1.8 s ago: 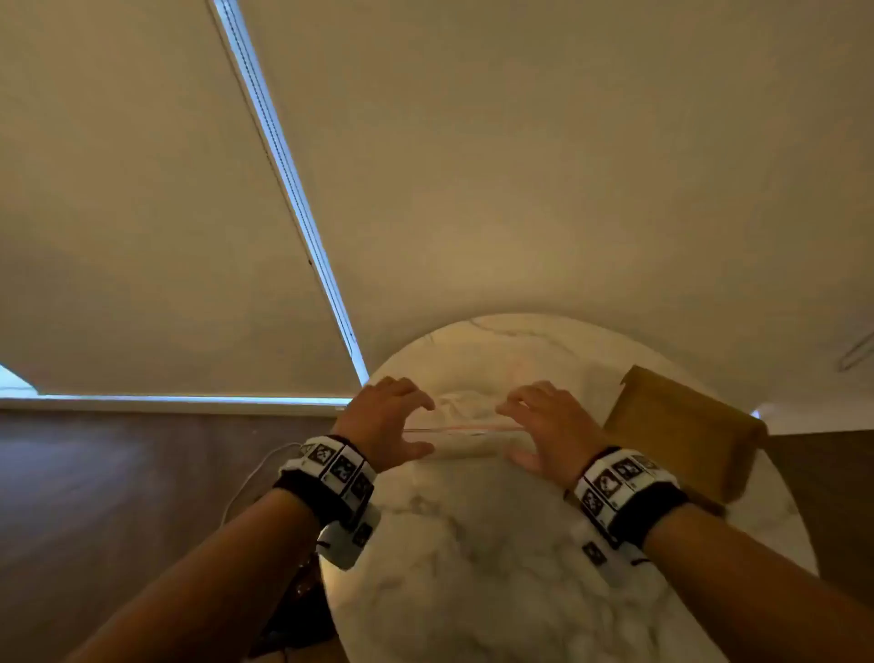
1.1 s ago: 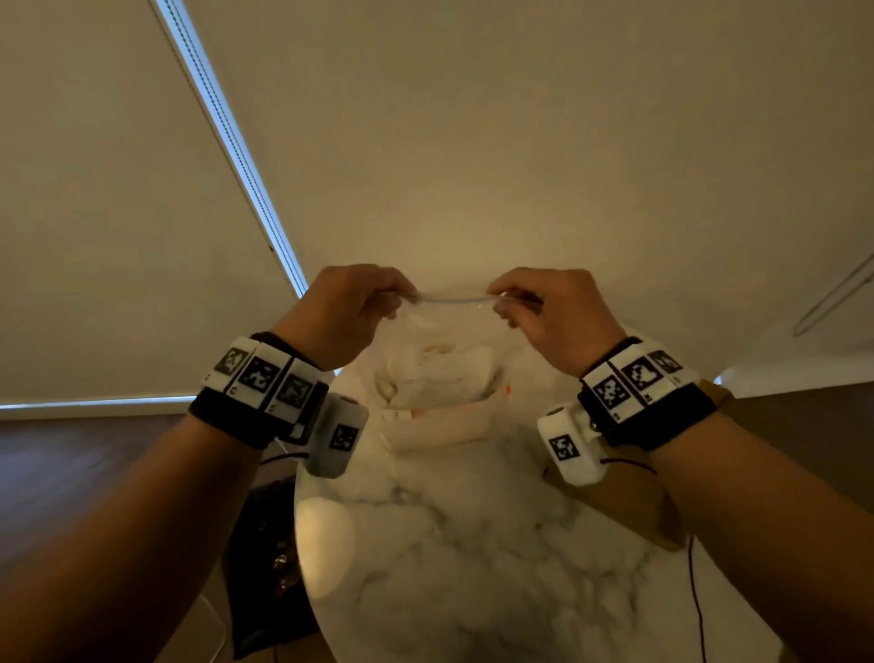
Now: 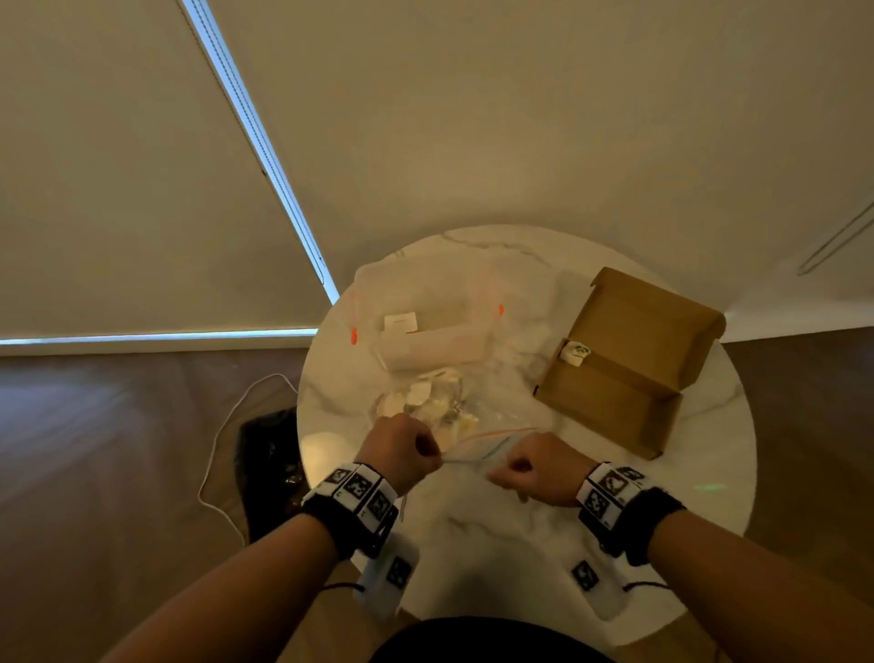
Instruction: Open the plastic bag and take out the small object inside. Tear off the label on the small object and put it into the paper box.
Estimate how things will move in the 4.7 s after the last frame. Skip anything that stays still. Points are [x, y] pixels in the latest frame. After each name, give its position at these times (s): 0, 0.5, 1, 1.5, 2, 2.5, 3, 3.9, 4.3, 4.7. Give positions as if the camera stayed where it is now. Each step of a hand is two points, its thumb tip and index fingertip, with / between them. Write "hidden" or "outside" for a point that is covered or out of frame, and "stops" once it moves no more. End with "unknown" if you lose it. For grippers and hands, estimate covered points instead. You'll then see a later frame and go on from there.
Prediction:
clear plastic zip bag: [451, 421] [462, 429] [462, 431] [462, 462] [470, 468] [479, 462] [474, 466] [470, 434] [470, 456] [482, 478]
bunch of tea bags: hidden hidden hidden hidden hidden hidden hidden hidden [488, 478] [528, 439]
left hand: [442, 458]/[436, 459] [416, 412]/[414, 409] [422, 394]/[442, 385] [460, 465]/[464, 463] [412, 423]/[410, 422] [429, 398]/[428, 401] [385, 425]/[396, 402] [472, 461]/[480, 459] [455, 451]/[462, 446] [455, 442]/[461, 432]
right hand: [486, 473]/[513, 493] [502, 476]/[516, 499] [507, 515]/[470, 472] [511, 436]/[509, 449] [535, 448]/[535, 464] [545, 452]/[546, 463] [537, 449]/[538, 457] [471, 516]/[479, 454] [495, 488]/[487, 472] [524, 455]/[531, 448]

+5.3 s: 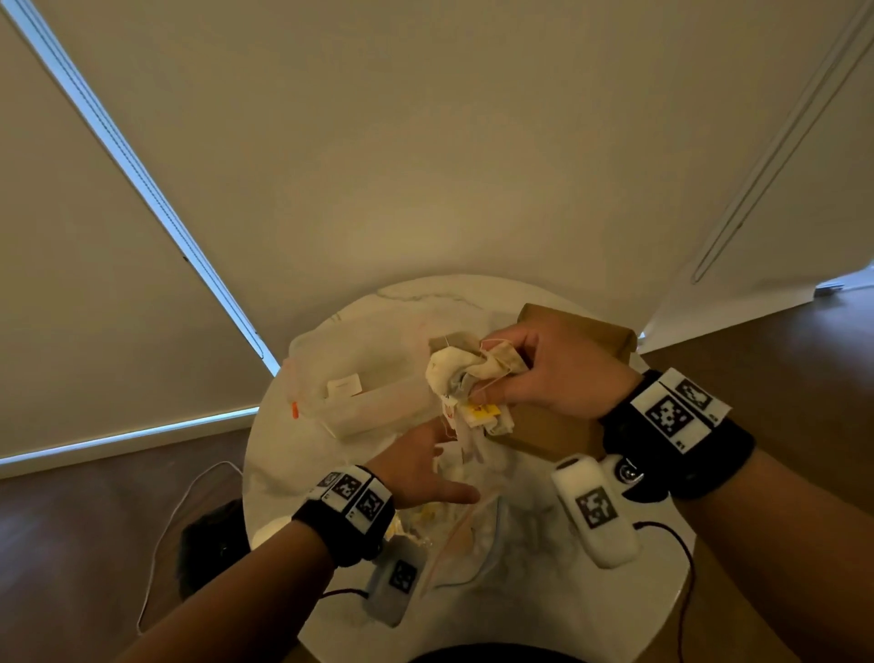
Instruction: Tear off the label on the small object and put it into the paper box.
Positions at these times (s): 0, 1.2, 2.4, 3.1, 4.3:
bunch of tea bags: [471, 380] [472, 350] [447, 409] [435, 408] [423, 399]
tea bag with yellow tag: hidden hidden [473, 386] [492, 366] [451, 409]
left hand: [485, 492]/[477, 422] [487, 466]/[489, 444] [457, 388]/[469, 388] [447, 403]/[455, 395] [437, 376]/[460, 379]
right hand: [472, 397]/[469, 379] [470, 368]/[462, 349] [469, 392]/[465, 388] [504, 352]/[501, 347] [451, 396]/[438, 370]

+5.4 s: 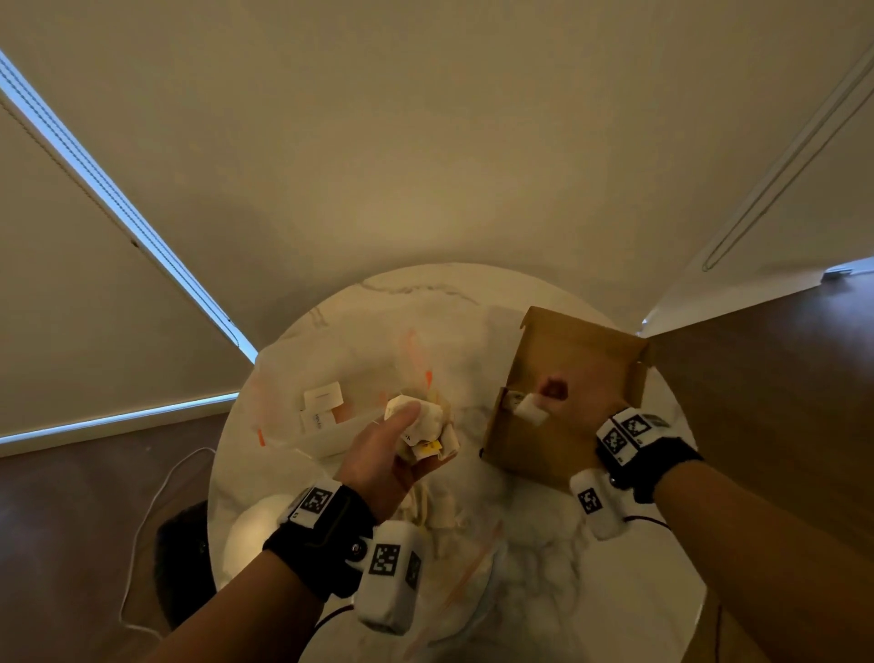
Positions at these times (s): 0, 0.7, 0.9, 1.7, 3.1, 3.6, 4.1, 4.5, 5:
bunch of tea bags: [421, 427] [427, 433] [424, 438] [421, 445] [414, 459] [409, 451] [407, 446] [419, 452] [419, 467]
tea bag with yellow tag: [530, 409] [526, 402] hidden hidden hidden hidden hidden [517, 429] [517, 429]
tan tea bag with white tag: hidden hidden hidden [481, 459] [441, 453] [480, 441] [477, 477] [471, 398] [425, 446]
left hand: [419, 407]/[434, 409] [424, 413]/[439, 417] [423, 416]/[446, 420] [414, 425]/[439, 429] [459, 480]/[466, 463] [429, 475]/[438, 456] [395, 423]/[419, 428] [411, 429]/[433, 443] [399, 411]/[455, 427]
right hand: [532, 401]/[533, 399] [500, 401]/[498, 395] [453, 478]/[441, 449] [491, 451]/[485, 447] [439, 459]/[427, 450] [474, 447]/[467, 444] [488, 472]/[478, 463] [478, 400]/[466, 393] [431, 462]/[420, 448]

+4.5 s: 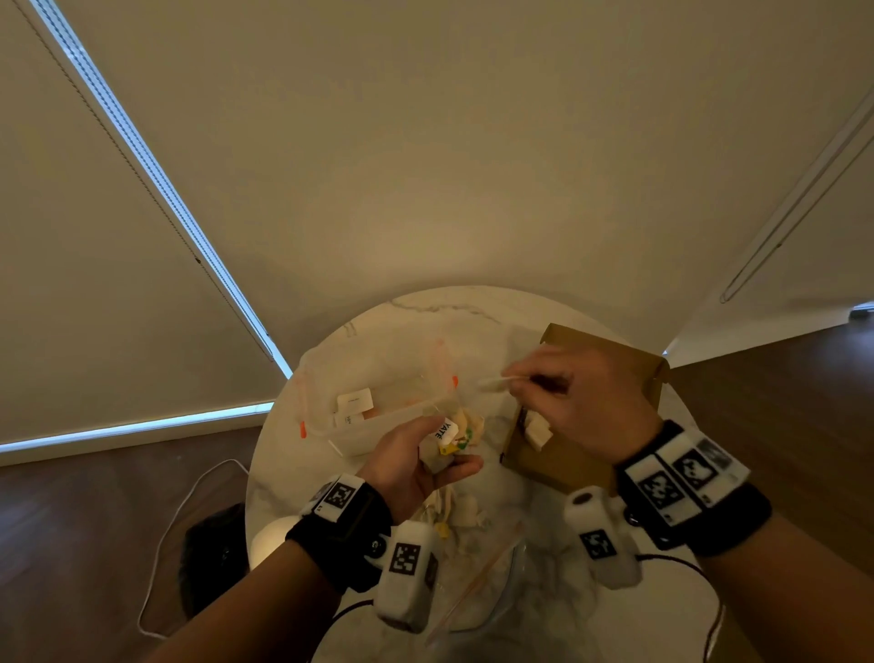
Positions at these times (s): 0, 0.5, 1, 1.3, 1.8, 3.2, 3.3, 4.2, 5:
bunch of tea bags: [452, 437] [453, 448] [466, 436] [453, 438] [452, 434] [454, 437] [454, 434] [436, 424] [438, 393]
tan tea bag with white tag: [503, 381] [460, 428] [500, 373] [549, 403] [540, 416] [550, 375] [555, 369] [562, 360] [483, 402]
left hand: [446, 417]/[465, 431] [436, 398]/[485, 415] [476, 449]/[484, 431] [462, 451]/[469, 432] [459, 447]/[465, 428] [463, 453]/[472, 425] [462, 453]/[470, 423] [467, 429]/[449, 442] [470, 393]/[469, 394]
right hand: [509, 383]/[498, 377] [465, 442]/[455, 430] [520, 364]/[514, 368] [553, 393]/[559, 406] [545, 411]/[541, 406] [565, 366]/[557, 361] [572, 359]/[567, 355] [577, 349]/[569, 343] [506, 420]/[508, 414]

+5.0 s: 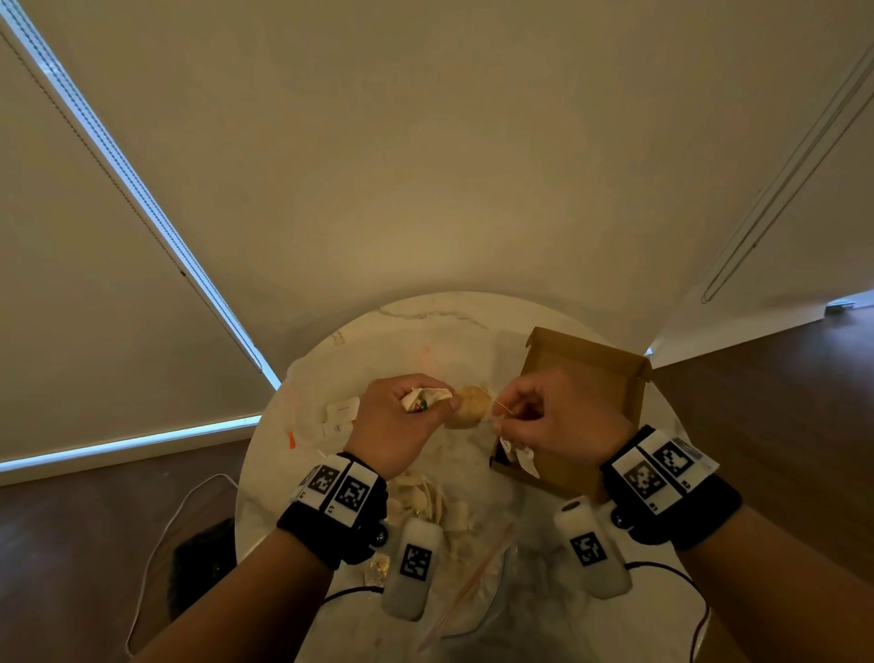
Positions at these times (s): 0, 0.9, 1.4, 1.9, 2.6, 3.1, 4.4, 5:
bunch of tea bags: [425, 399] [417, 366] [424, 400] [430, 430] [425, 417] [421, 419] [419, 424] [407, 409]
tan tea bag with white tag: [470, 406] [458, 377] [473, 422] [472, 455] [465, 446] [477, 426] [441, 376] [441, 376]
left hand: [456, 398]/[455, 398] [448, 363]/[445, 366] [457, 400]/[454, 403] [462, 433]/[459, 438] [461, 419]/[459, 423] [456, 421]/[444, 420] [457, 424]/[465, 420] [451, 417]/[446, 393]
right hand: [493, 423]/[494, 417] [478, 480]/[460, 478] [471, 444]/[468, 448] [478, 388]/[457, 381] [493, 426]/[482, 411] [501, 416]/[493, 405] [474, 408]/[483, 399] [482, 403]/[481, 401]

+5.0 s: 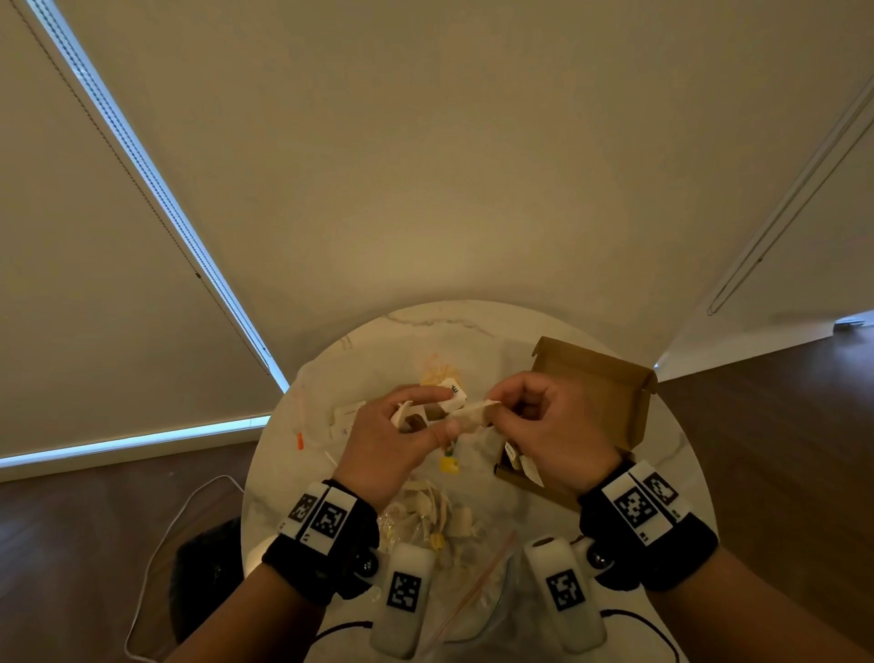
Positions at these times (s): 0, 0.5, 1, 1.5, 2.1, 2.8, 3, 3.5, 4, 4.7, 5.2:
bunch of tea bags: [415, 411] [413, 407] [424, 403] [417, 387] [416, 394] [415, 371] [415, 369] [421, 370] [431, 412] [431, 402] [436, 403]
white tea bag with green tag: [470, 416] [489, 428] [485, 420] [480, 409] [461, 408] [470, 383] [472, 381] [485, 384] [490, 439] [485, 420] [489, 419]
left hand: [457, 419]/[452, 397] [461, 407]/[459, 402] [470, 403]/[471, 403] [463, 391]/[461, 390] [451, 393]/[448, 397] [455, 369]/[454, 372] [456, 366]/[454, 369] [467, 369]/[463, 372] [476, 420]/[472, 423] [472, 412]/[471, 418] [477, 415]/[475, 415]
right hand: [488, 408]/[487, 406] [498, 403]/[497, 409] [495, 402]/[493, 395] [475, 460]/[474, 421] [512, 373]/[496, 398] [500, 487]/[461, 474] [490, 489]/[470, 468] [482, 466]/[486, 462] [503, 387]/[504, 369] [491, 424]/[487, 403] [504, 424]/[494, 418]

